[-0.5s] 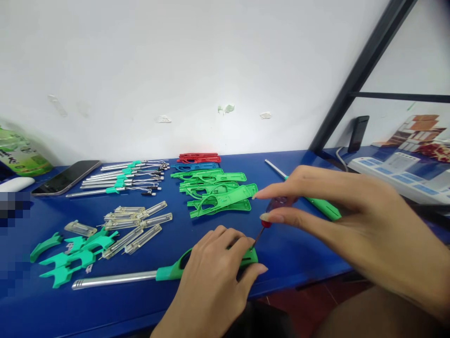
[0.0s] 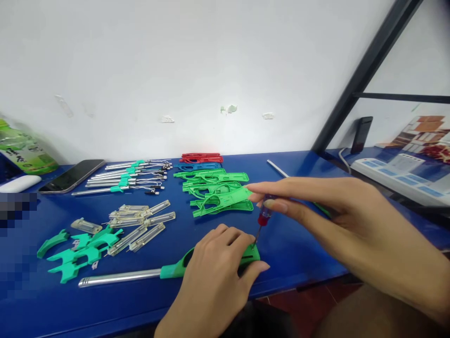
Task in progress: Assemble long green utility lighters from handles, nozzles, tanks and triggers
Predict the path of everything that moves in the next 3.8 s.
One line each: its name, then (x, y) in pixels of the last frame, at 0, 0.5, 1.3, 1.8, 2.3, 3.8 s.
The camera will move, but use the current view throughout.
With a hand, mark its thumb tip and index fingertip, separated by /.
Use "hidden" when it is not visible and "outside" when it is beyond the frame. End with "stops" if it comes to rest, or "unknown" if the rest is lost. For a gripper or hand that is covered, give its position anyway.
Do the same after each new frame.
screwdriver with red and purple handle: (264, 219) (265, 219) (267, 228) (260, 220) (264, 223) (258, 231)
left hand: (261, 263)/(256, 251) (261, 262)/(256, 250) (259, 260)/(258, 246) (259, 261)/(256, 248) (258, 262)/(256, 248) (246, 250)/(253, 253)
right hand: (271, 201)/(245, 197) (268, 205)/(244, 192) (262, 219)/(254, 217) (271, 201)/(241, 201) (247, 204)/(262, 215) (241, 207)/(290, 223)

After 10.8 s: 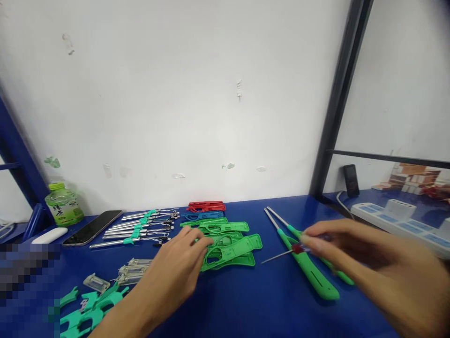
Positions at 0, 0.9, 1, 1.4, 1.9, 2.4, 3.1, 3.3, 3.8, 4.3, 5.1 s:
screwdriver with red and purple handle: (295, 250) (264, 299) stops
green handle half-shell: (232, 249) (225, 243) (224, 239) (220, 233) (217, 232) (206, 239) (203, 239) (202, 239) (202, 242) (231, 277) (238, 283)
green handle half-shell: (233, 261) (233, 261) (233, 261) (233, 261) (233, 261) (233, 261) (225, 268) (230, 289) (230, 288) (295, 208) (250, 225)
left hand: (200, 247)/(214, 246) (200, 254)/(198, 253) (198, 252)/(196, 249) (194, 247)/(193, 242) (187, 244)/(187, 242) (173, 255)/(172, 252) (172, 256)/(170, 253) (170, 256)/(169, 253) (172, 256)/(171, 254) (202, 283)/(201, 282) (113, 274)/(116, 273)
right hand: (307, 236)/(309, 234) (268, 273)/(270, 265) (269, 258)/(268, 252) (268, 254)/(256, 226) (252, 250)/(249, 235) (255, 248)/(251, 244) (244, 274)/(243, 261) (247, 263)/(250, 261) (246, 296)/(247, 285) (297, 225)/(302, 222) (261, 229)/(254, 216)

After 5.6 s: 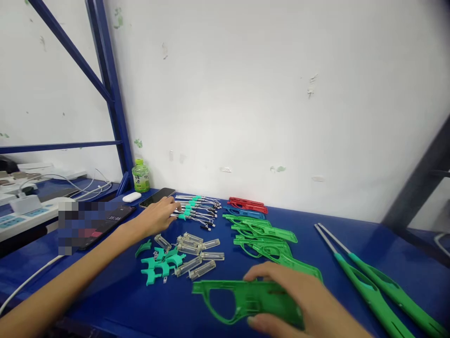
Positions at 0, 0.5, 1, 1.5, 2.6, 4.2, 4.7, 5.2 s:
green handle half-shell: (247, 300) (242, 316) (237, 331) (239, 332) (246, 327) stops
metal nozzle with teal collar and wires: (182, 217) (177, 211) (177, 243) (177, 308) (188, 310) (191, 304) stops
teal plastic trigger: hidden hidden hidden hidden hidden (158, 267) (168, 258) (177, 260)
left hand: (180, 219)/(180, 209) (172, 215)/(170, 210) unknown

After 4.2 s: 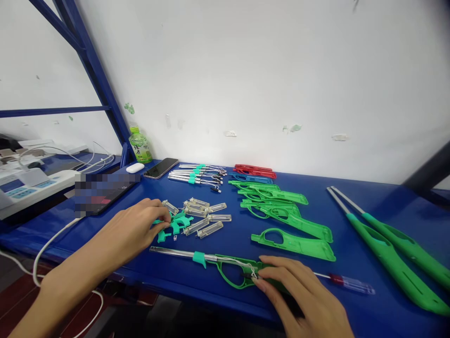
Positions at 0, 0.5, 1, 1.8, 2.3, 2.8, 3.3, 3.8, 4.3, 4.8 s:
metal nozzle with teal collar and wires: (200, 257) (200, 257) (200, 257) (161, 249) (161, 249) (161, 252) (163, 250) (165, 250) (168, 246) (172, 242)
teal plastic trigger: (166, 228) (175, 220) (183, 222) (236, 270) (237, 273) (240, 271) (241, 270) (244, 269) stops
left hand: (167, 220)/(167, 227) (169, 214)/(166, 220) (178, 218)/(176, 223) (193, 270)/(220, 271) (200, 265)/(221, 269) (211, 262)/(228, 269) (225, 257)/(229, 267) (228, 258)/(231, 267) (217, 256)/(237, 261) (215, 256)/(239, 258)
right hand: (262, 282)/(258, 277) (262, 280)/(258, 276) (264, 280)/(258, 278) (264, 278)/(259, 278) (265, 277)/(261, 279) (265, 276)/(259, 277) stops

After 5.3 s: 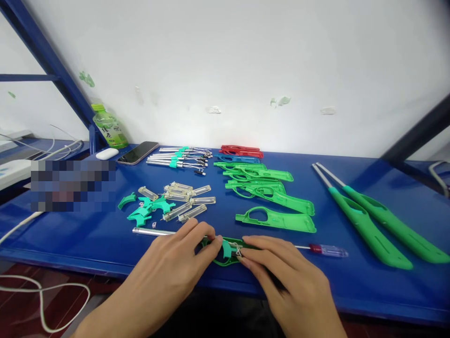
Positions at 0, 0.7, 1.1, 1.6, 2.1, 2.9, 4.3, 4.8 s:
metal nozzle with teal collar and wires: (156, 233) (211, 237) (206, 237) (208, 237) (148, 231) (143, 240) (192, 243) (196, 242)
left hand: (196, 246)/(222, 244) (193, 236)/(214, 235) (196, 237)/(204, 239) (198, 238)/(206, 240) (212, 241)/(227, 237) (216, 243)/(229, 243) (206, 246)/(223, 251) (199, 241)/(208, 244)
right hand: (250, 255)/(240, 254) (244, 260)/(242, 257) (223, 285)/(219, 244) (222, 281)/(217, 248) (256, 246)/(246, 243) (249, 237)/(245, 242) (246, 227)/(244, 238) (250, 231)/(248, 233)

